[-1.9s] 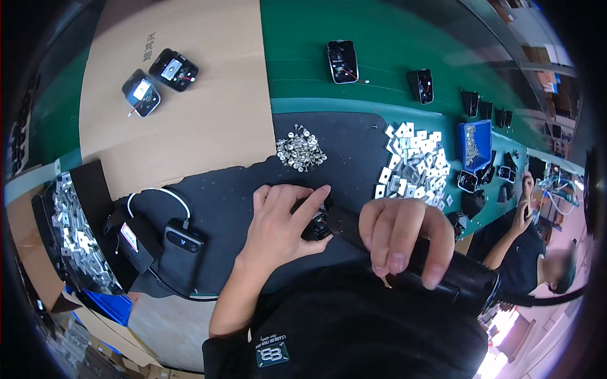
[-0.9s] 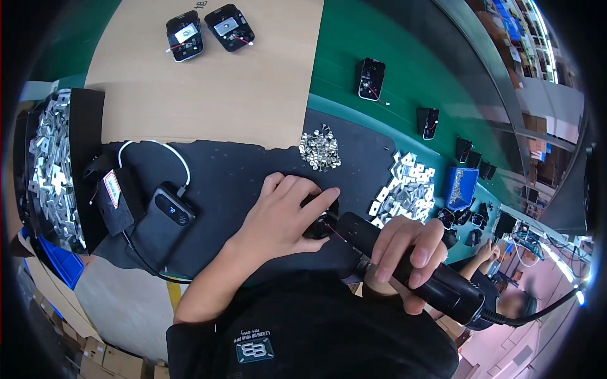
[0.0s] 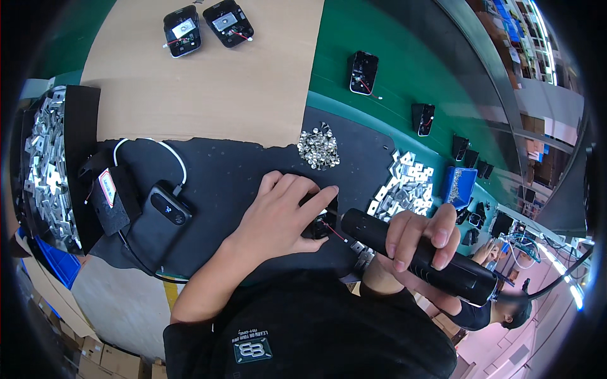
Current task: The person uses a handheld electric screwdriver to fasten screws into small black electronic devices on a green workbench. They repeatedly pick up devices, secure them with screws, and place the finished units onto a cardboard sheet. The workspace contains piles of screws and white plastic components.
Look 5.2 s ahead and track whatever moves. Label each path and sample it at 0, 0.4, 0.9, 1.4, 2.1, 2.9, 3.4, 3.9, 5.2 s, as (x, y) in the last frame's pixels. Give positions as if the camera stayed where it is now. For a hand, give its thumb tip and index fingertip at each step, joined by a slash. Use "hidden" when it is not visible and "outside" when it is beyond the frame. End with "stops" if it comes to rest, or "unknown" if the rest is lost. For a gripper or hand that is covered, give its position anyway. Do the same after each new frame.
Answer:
black electric screwdriver: (415, 255) (414, 253) (416, 253) (413, 261) (440, 237) (460, 225) (450, 261) (449, 263) (433, 252)
left hand: (319, 237)/(335, 189) (320, 238)/(335, 189) (320, 238)/(334, 189) (318, 239)/(331, 189) (318, 238)/(330, 188) (330, 237)/(329, 197) (327, 232)/(332, 219) (334, 246)/(337, 227) (314, 232)/(332, 188)
right hand: (453, 314)/(436, 266) (457, 307)/(432, 263) (447, 316)/(436, 264) (457, 309)/(437, 277) (481, 290)/(486, 235) (504, 267)/(517, 218) (505, 265)/(513, 266) (505, 267)/(514, 267) (403, 268)/(431, 242)

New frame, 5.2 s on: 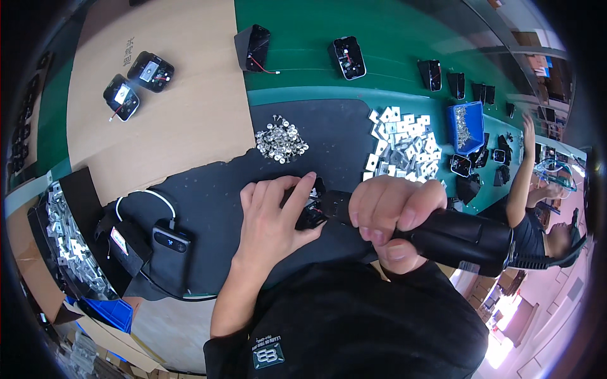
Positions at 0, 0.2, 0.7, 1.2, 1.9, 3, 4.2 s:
black electric screwdriver: (417, 227) (416, 220) (468, 204) (434, 175) (470, 183) (455, 183) (422, 128)
black device housing with red wire: (307, 203) (309, 202) (280, 239) (160, 6) stops
black device housing with red wire: (348, 58) (348, 58) (348, 58) (348, 58) (348, 58) (332, 49) (271, 215)
small square metal plate: hidden hidden hidden hidden hidden (308, 31) (273, 207)
left hand: (313, 223)/(310, 176) (317, 218)/(314, 177) (290, 243)/(257, 214) (166, 64)/(141, 25) (314, 94)/(304, 82) (305, 36)/(297, 31) (272, 212)/(261, 203)
right hand: (382, 253)/(411, 215) (373, 240)/(407, 206) (485, 219)/(489, 178) (402, 188)/(415, 152) (481, 192)/(484, 163) (419, 185)/(447, 158) (410, 124)/(427, 83)

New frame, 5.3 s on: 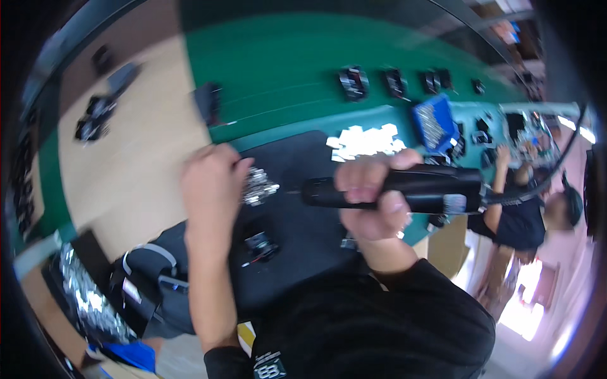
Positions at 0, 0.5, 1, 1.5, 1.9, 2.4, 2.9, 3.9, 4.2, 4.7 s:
black electric screwdriver: (395, 190) (453, 191) (421, 257) (444, 254) (436, 251) (395, 268) (360, 260) (348, 248) (350, 235) (350, 241)
left hand: (242, 161)/(230, 163) (271, 248)/(258, 246) (267, 292)/(266, 281) (257, 277)/(252, 274) (248, 280)/(240, 267) (255, 276)/(267, 267) (282, 262)/(248, 227) (279, 254)/(262, 219) stops
right hand: (389, 202)/(396, 154) (437, 223)/(424, 167) (459, 279)/(457, 232) (430, 299)/(440, 243) (409, 294)/(403, 240) (420, 308)/(425, 280) (352, 293)/(363, 250) (330, 275)/(345, 245) (347, 265)/(354, 220) (356, 273)/(361, 230)

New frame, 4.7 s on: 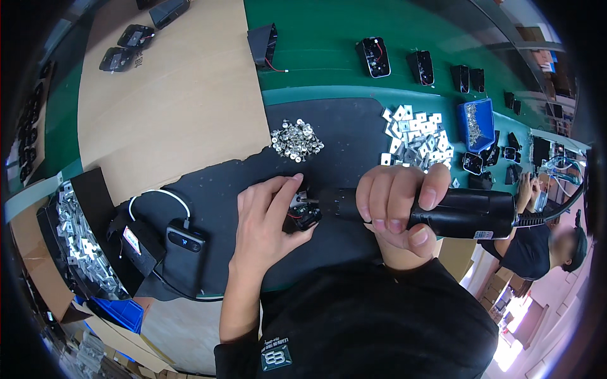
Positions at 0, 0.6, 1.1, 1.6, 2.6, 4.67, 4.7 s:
black electric screwdriver: (417, 209) (410, 231) (454, 188) (481, 177) (475, 169) (464, 198) (466, 198)
black device housing with red wire: (302, 209) (303, 206) (271, 164) (164, 68) stops
small square metal plate: (299, 199) (282, 175) (268, 155) (163, 68) stops
left hand: (308, 222)/(298, 177) (311, 219)/(305, 176) (273, 185)/(268, 126) (327, 164)/(335, 133) (271, 33)/(268, 23) (330, 206)/(324, 185) (330, 208)/(323, 187)
right hand: (419, 246)/(429, 200) (367, 255)/(398, 229) (465, 199)/(471, 163) (493, 184)/(499, 157) (447, 170)/(470, 147) (495, 228)/(502, 183) (497, 228)/(503, 184)

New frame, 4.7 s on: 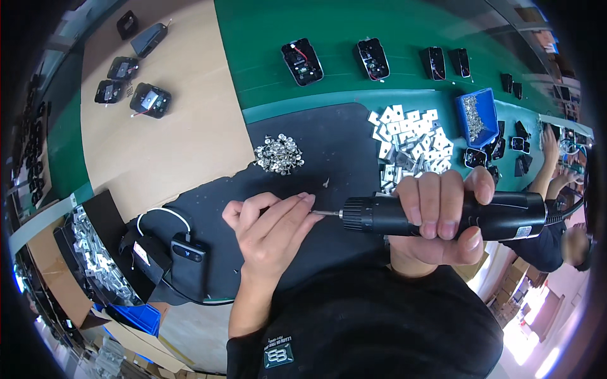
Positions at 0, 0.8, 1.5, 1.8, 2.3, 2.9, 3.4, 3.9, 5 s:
black electric screwdriver: (442, 215) (438, 239) (421, 234) (398, 234) (381, 230) (355, 229) (348, 246) (452, 189) (470, 187)
black device housing with red wire: hidden (268, 215) (268, 215) (268, 221) (276, 218) (278, 222) (279, 214) (254, 195) (128, 128)
small square metal plate: hidden hidden hidden hidden hidden hidden (276, 207) (243, 192) (128, 128)
left hand: (316, 219)/(305, 200) (318, 265)/(303, 236) (268, 240)/(243, 208) (272, 220)/(262, 199) (291, 238)/(254, 195) (290, 233)/(265, 195) (291, 229)/(269, 188) (259, 209)/(230, 166) (363, 209)/(364, 200)
right hand: (477, 249)/(488, 198) (487, 272)/(503, 219) (454, 273)/(469, 216) (400, 269)/(417, 212) (372, 256)/(392, 202) (330, 257)/(352, 220) (298, 265)/(316, 234) (466, 199)/(468, 158) (489, 206)/(496, 166)

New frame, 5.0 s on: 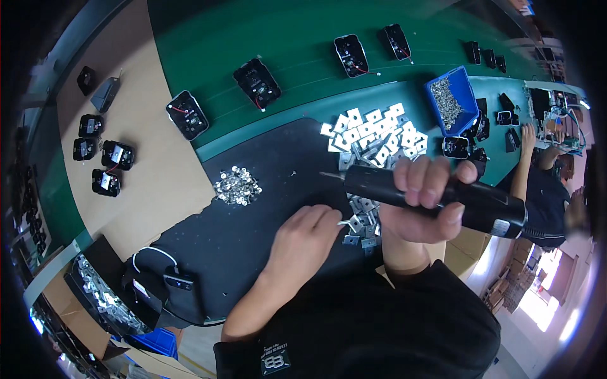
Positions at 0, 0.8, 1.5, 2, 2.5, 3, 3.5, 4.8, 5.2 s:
black electric screwdriver: (432, 198) (405, 191) (399, 194) (376, 252) (361, 279) (348, 273) (331, 273) (287, 273) (284, 278)
black device housing with red wire: (188, 115) (188, 116) (198, 206) (239, 240) (239, 240) (239, 240) (239, 240) (247, 240) (245, 237)
small square metal plate: (344, 223) (180, 117) hidden hidden hidden hidden hidden hidden hidden
left hand: (333, 223)/(331, 215) (177, 124)/(170, 120) (186, 208)/(174, 192) (244, 260)/(227, 244) (282, 267)/(268, 259) (277, 266)/(263, 262) (279, 268)/(264, 261) (270, 246)/(238, 217) (270, 246)/(240, 214)
right hand: (456, 219)/(466, 168) (420, 219)/(422, 168) (423, 220)/(421, 170) (418, 279)/(417, 228) (404, 314)/(408, 270) (391, 309)/(385, 260) (372, 310)/(363, 265) (289, 295)/(302, 256) (271, 289)/(276, 273)

